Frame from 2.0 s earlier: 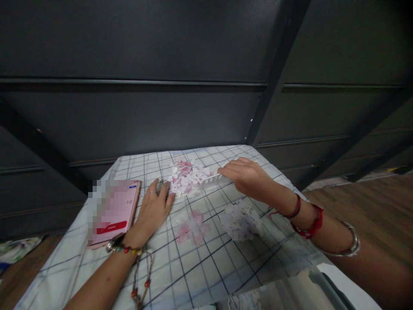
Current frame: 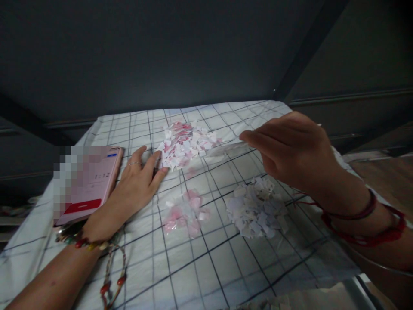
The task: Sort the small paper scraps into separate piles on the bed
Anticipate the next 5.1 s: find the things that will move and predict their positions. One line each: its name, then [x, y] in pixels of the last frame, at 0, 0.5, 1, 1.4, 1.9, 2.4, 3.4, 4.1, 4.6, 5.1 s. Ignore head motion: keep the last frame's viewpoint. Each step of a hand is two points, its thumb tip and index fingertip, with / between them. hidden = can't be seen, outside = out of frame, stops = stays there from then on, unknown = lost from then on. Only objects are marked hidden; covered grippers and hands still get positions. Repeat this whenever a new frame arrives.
translucent plastic tweezers: [231, 146] [226, 148] [222, 148] [224, 146] [224, 147] [234, 143] [211, 162] [207, 159] [212, 156] [210, 156]
right hand: [263, 139]/[235, 145] [254, 141]/[228, 145] [250, 143]/[227, 149] [250, 142]/[227, 146] [259, 142]/[230, 148] [264, 138]/[238, 142] [242, 154]/[222, 159] [234, 154]/[218, 159] [240, 152]/[221, 157] [242, 150]/[223, 157]

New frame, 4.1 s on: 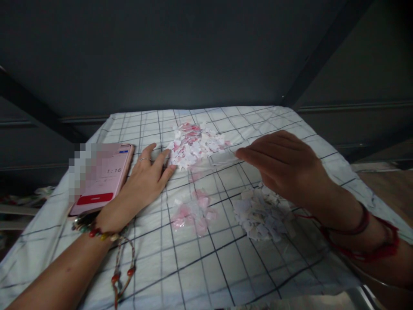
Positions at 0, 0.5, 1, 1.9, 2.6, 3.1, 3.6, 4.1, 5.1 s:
translucent plastic tweezers: [225, 159] [229, 156] [227, 157] [234, 157] [246, 153] [247, 154] [277, 171] [230, 158] [215, 170]
right hand: [252, 156]/[235, 160] [257, 155]/[239, 158] [260, 153]/[240, 158] [272, 151]/[247, 160] [284, 138]/[263, 146] [282, 142]/[269, 152] [304, 151]/[289, 161] [262, 152]/[242, 153] [243, 167]/[229, 170]

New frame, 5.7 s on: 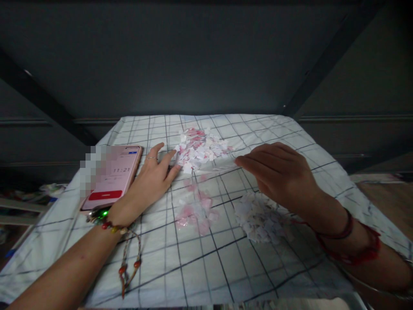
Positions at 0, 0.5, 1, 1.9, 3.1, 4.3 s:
translucent plastic tweezers: [225, 167] [226, 162] [227, 167] [215, 181] [249, 183] [243, 148]
small pink scrap: [202, 178] [201, 178] [201, 178] [188, 193] hidden hidden
right hand: [249, 163]/[235, 166] [253, 158]/[237, 161] [257, 163]/[239, 167] [245, 178]/[231, 179] [286, 172]/[266, 178] [274, 148]/[257, 146]

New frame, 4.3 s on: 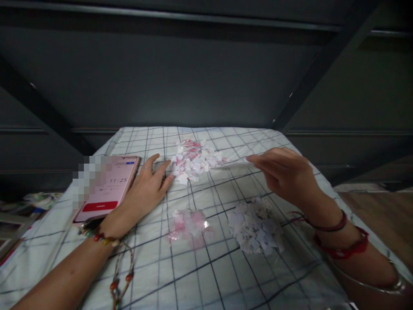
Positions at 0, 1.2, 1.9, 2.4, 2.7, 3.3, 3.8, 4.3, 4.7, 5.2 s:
translucent plastic tweezers: [235, 164] [222, 177] [236, 175] [232, 175] [236, 174] [233, 179] [230, 176] [222, 185] [221, 186] [232, 173]
right hand: [262, 164]/[247, 162] [251, 175]/[237, 177] [266, 172]/[250, 172] [264, 175]/[245, 175] [268, 172]/[250, 172] [262, 177]/[245, 176] [258, 176]/[242, 176] [252, 183]/[236, 184] [252, 183]/[236, 184] [263, 173]/[244, 175]

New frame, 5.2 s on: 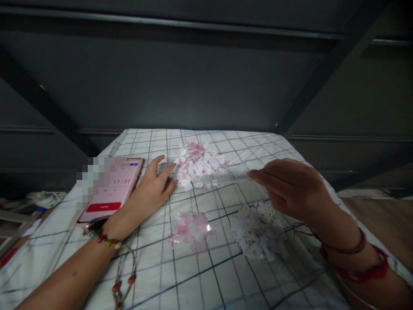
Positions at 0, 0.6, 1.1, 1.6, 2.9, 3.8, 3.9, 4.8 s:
translucent plastic tweezers: [237, 177] [235, 181] [234, 179] [241, 177] [237, 177] [239, 185] [243, 179] [226, 187]
right hand: [269, 178]/[250, 179] [267, 180]/[246, 182] [268, 179]/[245, 179] [272, 176]/[254, 177] [269, 178]/[250, 178] [272, 185]/[254, 185] [271, 181]/[254, 180] [255, 188]/[240, 188]

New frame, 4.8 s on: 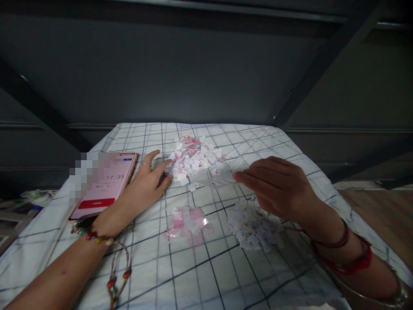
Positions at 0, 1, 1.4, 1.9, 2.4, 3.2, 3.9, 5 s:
translucent plastic tweezers: [221, 180] [248, 174] [234, 172] [221, 184] [222, 181] [231, 173] [239, 174] [243, 166]
small white paper scrap: [217, 172] [221, 180] stops
right hand: [250, 180]/[235, 180] [277, 171]/[261, 174] [267, 172]/[248, 174] [250, 183]/[237, 184] [248, 183]/[236, 182] [261, 169]/[244, 172] [273, 172]/[252, 175] [277, 162]/[258, 167]

